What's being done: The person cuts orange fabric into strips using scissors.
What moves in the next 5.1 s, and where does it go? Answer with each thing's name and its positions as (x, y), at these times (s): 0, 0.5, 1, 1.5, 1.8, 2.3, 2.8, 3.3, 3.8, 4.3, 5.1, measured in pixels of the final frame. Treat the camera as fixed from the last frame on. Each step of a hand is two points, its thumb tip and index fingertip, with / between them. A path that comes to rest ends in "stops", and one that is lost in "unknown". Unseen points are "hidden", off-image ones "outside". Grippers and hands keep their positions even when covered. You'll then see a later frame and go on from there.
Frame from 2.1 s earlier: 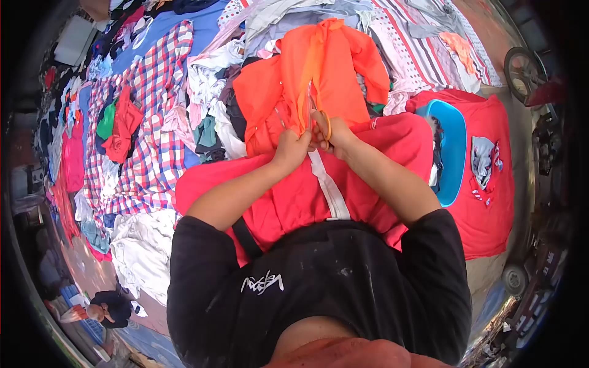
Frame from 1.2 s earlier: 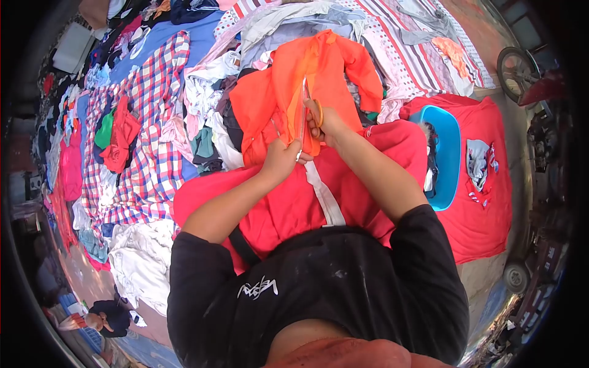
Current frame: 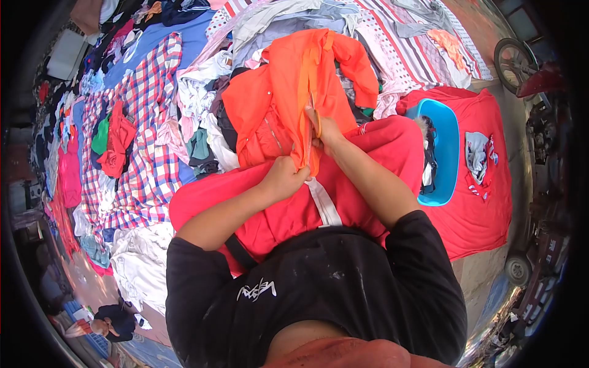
orange-handled scissors: (316, 116) (317, 119) (305, 159) (316, 112) (332, 105) (321, 127) (324, 138) (311, 168) (310, 159) (313, 158) (315, 158)
left hand: (308, 164)/(306, 173) (273, 130)/(261, 125) (276, 107)/(285, 116) (293, 118)/(292, 133) (296, 119)/(294, 120) (280, 119)/(285, 132) (289, 123)/(293, 127) (289, 122)/(293, 129) (297, 129)/(295, 133) (303, 134)/(296, 136) (305, 136)/(299, 135)
right hand: (308, 106)/(308, 127) (307, 113)/(319, 135) (293, 171)/(306, 176) (302, 127)/(308, 124) (316, 118)/(319, 114) (310, 139)/(313, 140) (317, 133)/(314, 152) (306, 164)/(308, 185) (304, 151)/(301, 173) (306, 152)/(302, 172) (310, 149)/(304, 172)

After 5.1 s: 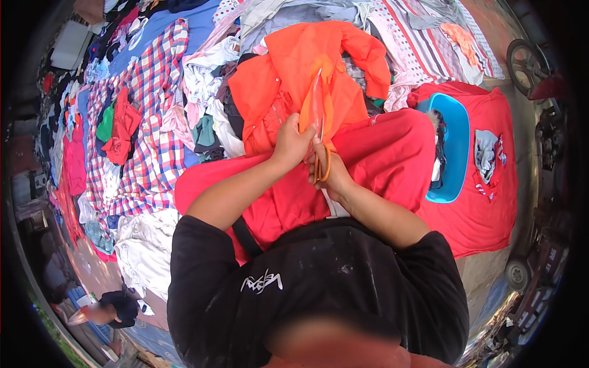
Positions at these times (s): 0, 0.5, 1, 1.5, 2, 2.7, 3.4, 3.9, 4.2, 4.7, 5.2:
orange-handled scissors: (323, 149) (324, 147) (330, 147) (327, 138) (328, 135) (332, 128) (340, 116) (349, 114) (358, 110) (322, 90) (307, 96)
orange jacket: (306, 82) (307, 81) (309, 80) (308, 80) (308, 80) (310, 83) (308, 88) (308, 92) (309, 92) (300, 82) (293, 79)
left hand: (313, 126)/(308, 124) (316, 130)/(312, 126) (314, 124)/(315, 123) (320, 126)/(320, 130) (320, 135)/(320, 136) (317, 149)/(317, 149) (304, 173)/(292, 171) (301, 183)/(288, 174) (297, 177)/(287, 170) (247, 79)/(229, 65) (288, 92)/(293, 92)
right hand: (318, 139)/(311, 163) (320, 137)/(313, 160) (322, 138)/(323, 163) (323, 128)/(319, 153) (323, 124)/(320, 147) (327, 116)/(325, 140) (334, 107)/(333, 129) (344, 103)/(340, 125) (354, 99)/(347, 119) (313, 80)/(316, 108) (298, 89)/(304, 111)

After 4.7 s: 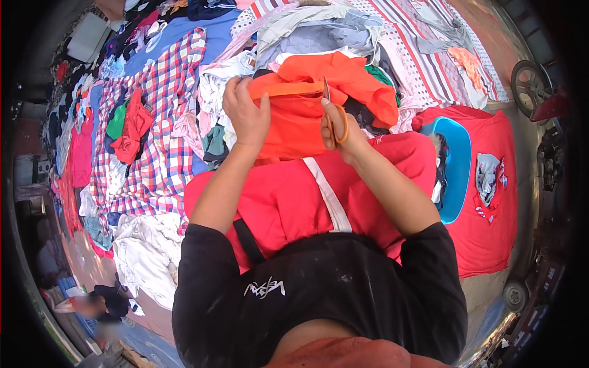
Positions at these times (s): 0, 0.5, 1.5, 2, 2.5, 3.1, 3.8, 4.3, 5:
orange-handled scissors: (333, 110) (319, 115) (320, 99) (318, 98) (322, 95) (251, 132) (356, 21) (324, 115) (335, 96)
orange jacket: (313, 101) (306, 98) (316, 95) (316, 94) (314, 94) (292, 106) (286, 67) (313, 102) (316, 97)
thin zipper strip: hidden hidden hidden hidden hidden hidden (309, 57) (310, 75) (312, 99)
left hand: (264, 95)/(249, 80) (301, 110)/(305, 110) (306, 108)/(309, 109) (300, 104)/(300, 107) (302, 111)/(304, 114) (334, 150)/(334, 143) (317, 123)/(310, 130) (327, 140)/(322, 145) (312, 112)/(313, 118)
right hand: (325, 101)/(326, 127) (311, 108)/(315, 129) (318, 107)/(326, 104) (310, 114)/(325, 107) (315, 111)/(321, 106) (269, 133)/(265, 121) (339, 15)/(347, 31) (322, 131)/(332, 130) (327, 110)/(330, 108)

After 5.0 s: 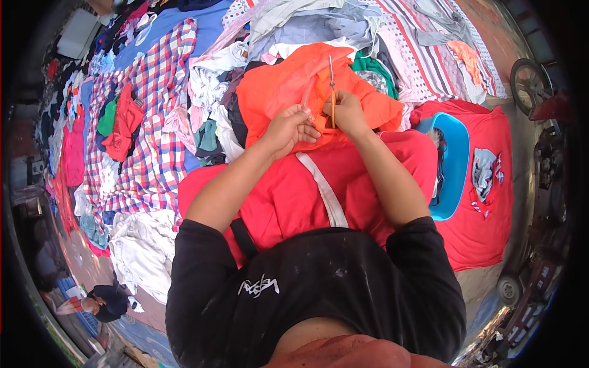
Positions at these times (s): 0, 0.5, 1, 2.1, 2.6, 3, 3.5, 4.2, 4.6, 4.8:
orange-handled scissors: (332, 92) (349, 101) (321, 144) (327, 134) (327, 134) (324, 138) (325, 140) (333, 142) (331, 146) (331, 149)
left hand: (308, 110)/(310, 117) (300, 98)/(308, 104) (300, 94)/(306, 101) (310, 101)/(320, 106) (309, 103)/(315, 110) (305, 103)/(312, 108) (302, 103)/(305, 107) (316, 119)/(319, 124) (318, 119)/(318, 125) (313, 121)/(311, 126)
right hand: (324, 107)/(328, 104) (335, 98)/(338, 115) (311, 143)/(320, 162) (320, 128)/(321, 149) (319, 130)/(325, 151) (314, 133)/(321, 156) (317, 136)/(321, 159) (320, 142)/(335, 162) (320, 146)/(337, 167) (319, 148)/(336, 169)

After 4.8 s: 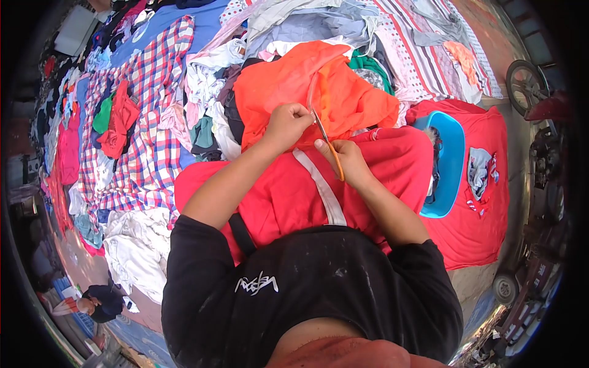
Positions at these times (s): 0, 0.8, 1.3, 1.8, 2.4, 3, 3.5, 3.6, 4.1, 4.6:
orange-handled scissors: (329, 144) (341, 172) (339, 167) (340, 157) (336, 146) (344, 102) (316, 128) (315, 140) (316, 148) (332, 152)
orange jacket: (311, 91) (316, 104) (315, 104) (313, 106) (311, 109) (315, 115) (321, 118) (316, 112) (312, 112) (322, 109)
thin zipper strip: (310, 92) (333, 115) (331, 115) (327, 117) (325, 124) (322, 141) (304, 151) (300, 148) (302, 144) (324, 137)
left hand: (311, 116)/(309, 121) (333, 148)/(331, 152) (330, 148)/(330, 153) (322, 158)/(325, 161) (316, 163)/(323, 164) (306, 194)/(316, 191) (283, 188)/(283, 179) (286, 132)/(287, 138) (307, 128)/(303, 135) (331, 134)/(322, 144)
right hand: (318, 142)/(334, 164) (337, 160)/(332, 184) (336, 156)/(330, 181) (335, 146)/(332, 169) (332, 133)/(329, 157) (338, 86)/(338, 109) (306, 122)/(317, 149) (304, 139)/(318, 163) (310, 142)/(312, 165) (322, 148)/(325, 167)

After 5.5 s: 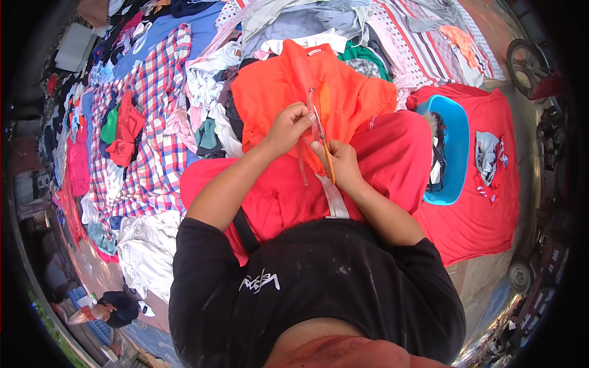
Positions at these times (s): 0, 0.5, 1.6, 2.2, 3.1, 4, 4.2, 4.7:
orange-handled scissors: (325, 145) (323, 144) (320, 147) (327, 145) (326, 142) (328, 146) (341, 134) (341, 128)
orange jacket: (308, 98) (307, 98) (310, 100) (309, 100) (309, 99) (312, 100) (313, 99) (319, 105)
thin zipper strip: (308, 124) (309, 125) (308, 126) (311, 130) (309, 129) (309, 139) (311, 141) (266, 105)
left hand: (313, 120)/(310, 125) (315, 123)/(311, 131) (307, 111)/(304, 121) (317, 130)/(317, 136) (314, 121)/(313, 124) (312, 132)/(315, 134) (312, 132)/(315, 136) (208, 77)/(214, 78)
right hand: (313, 144)/(327, 161) (311, 143)/(319, 160) (309, 150)/(326, 163) (316, 144)/(323, 161) (316, 141)/(320, 158) (315, 148)/(326, 164) (324, 140)/(328, 147) (322, 144)/(327, 135)

